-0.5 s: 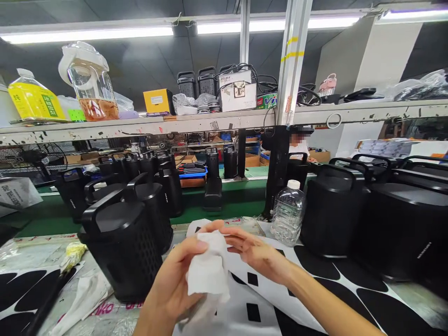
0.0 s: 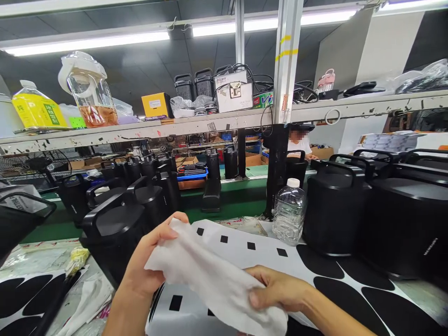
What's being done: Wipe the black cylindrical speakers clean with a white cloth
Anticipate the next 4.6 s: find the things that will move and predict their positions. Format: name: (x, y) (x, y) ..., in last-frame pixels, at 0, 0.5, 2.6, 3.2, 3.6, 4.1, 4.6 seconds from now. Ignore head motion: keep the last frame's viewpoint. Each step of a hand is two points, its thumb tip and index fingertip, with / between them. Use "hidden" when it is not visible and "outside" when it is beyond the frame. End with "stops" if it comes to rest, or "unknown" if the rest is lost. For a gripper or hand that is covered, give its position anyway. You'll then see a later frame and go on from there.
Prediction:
black cylindrical speaker with handle: hidden hidden hidden (232, 227) (211, 231) (195, 211) (187, 227)
white cloth: (214, 280) (209, 261) hidden (278, 168) (260, 229) (264, 232) hidden
white backing sheet with black pads: (301, 266) (301, 266) (301, 266) (301, 266) (301, 266) (301, 266) (295, 256)
right hand: (255, 302)/(237, 302) (245, 259)/(238, 259) unknown

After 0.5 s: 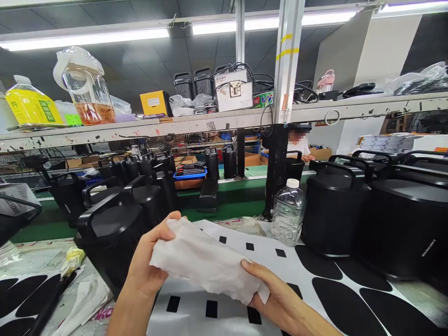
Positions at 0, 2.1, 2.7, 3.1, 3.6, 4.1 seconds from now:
black cylindrical speaker with handle: hidden hidden (230, 228) (209, 231) (193, 211) (185, 228)
white cloth: (206, 263) hidden (278, 169) (258, 229) (263, 233) hidden
white backing sheet with black pads: (301, 267) (301, 267) (301, 267) (301, 267) (301, 267) (293, 257)

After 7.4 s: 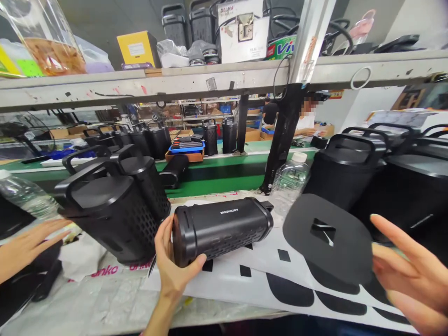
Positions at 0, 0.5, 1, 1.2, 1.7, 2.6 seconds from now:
black cylindrical speaker with handle: (221, 229) (233, 227) (240, 224) (241, 223) (234, 229) (240, 225)
black adhesive pad with square hole: (326, 238) (341, 242) (365, 248) (326, 242) (262, 230) (250, 228)
left hand: (201, 249)/(169, 218) (231, 243)/(245, 213) (248, 254)/(204, 208) (252, 253)/(196, 203) (257, 260)/(201, 201) (259, 259)/(207, 197)

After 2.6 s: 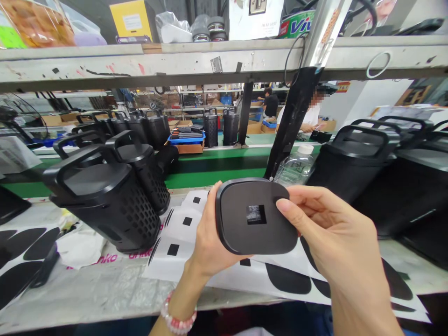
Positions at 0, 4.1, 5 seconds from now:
black cylindrical speaker with handle: (245, 215) (221, 218) (220, 214)
white cloth: hidden (341, 210) (283, 153)
clear plastic bottle with white cap: (295, 168) (295, 168) (287, 180)
left hand: (262, 249)/(212, 185) (182, 210)/(178, 196) (183, 206)/(182, 198)
right hand: (278, 200)/(282, 194) (363, 202)/(354, 190) (289, 156)/(284, 154)

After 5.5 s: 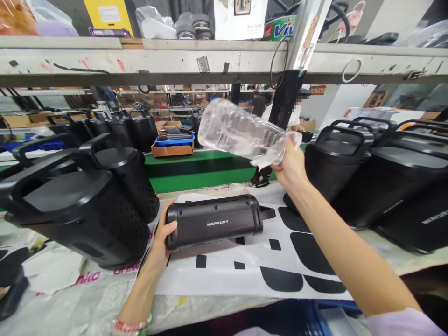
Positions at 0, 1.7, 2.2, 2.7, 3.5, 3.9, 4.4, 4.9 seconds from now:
black cylindrical speaker with handle: (214, 222) (217, 213) stops
white cloth: (277, 152) (180, 220) (191, 284) (186, 241) (195, 229) (231, 247) (192, 252) (192, 253)
clear plastic bottle with white cap: (242, 133) (272, 173) stops
left hand: (174, 219)/(171, 202) (171, 213)/(173, 202) stops
right hand: (286, 136)/(281, 143) (191, 249)/(176, 235) (205, 270)/(189, 260) (188, 255)/(178, 230) (195, 254)/(183, 230) (227, 245)/(220, 234) (201, 246)/(189, 243) (199, 247)/(189, 245)

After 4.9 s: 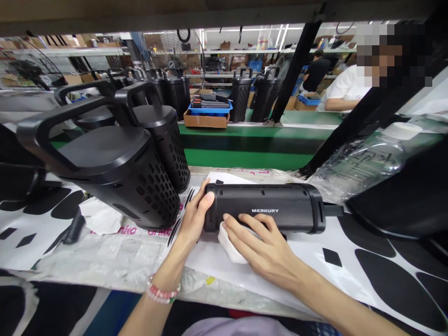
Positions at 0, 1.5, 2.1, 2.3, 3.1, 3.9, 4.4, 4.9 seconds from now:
black cylindrical speaker with handle: (264, 208) (248, 206) (245, 213) (244, 214) (240, 217) (247, 216) (251, 211) (252, 214)
white cloth: (232, 244) (301, 224) (338, 214) (300, 238) (307, 227) (445, 279) (270, 209) (242, 210)
left hand: (209, 190)/(211, 178) (220, 204)/(204, 178) (216, 205)/(203, 178) unknown
right hand: (241, 240)/(227, 232) (293, 241)/(292, 205) (293, 223)/(294, 195) (288, 264)/(278, 226) (305, 257)/(291, 216) (447, 276)/(412, 256) (272, 245)/(259, 209) (246, 242)/(233, 208)

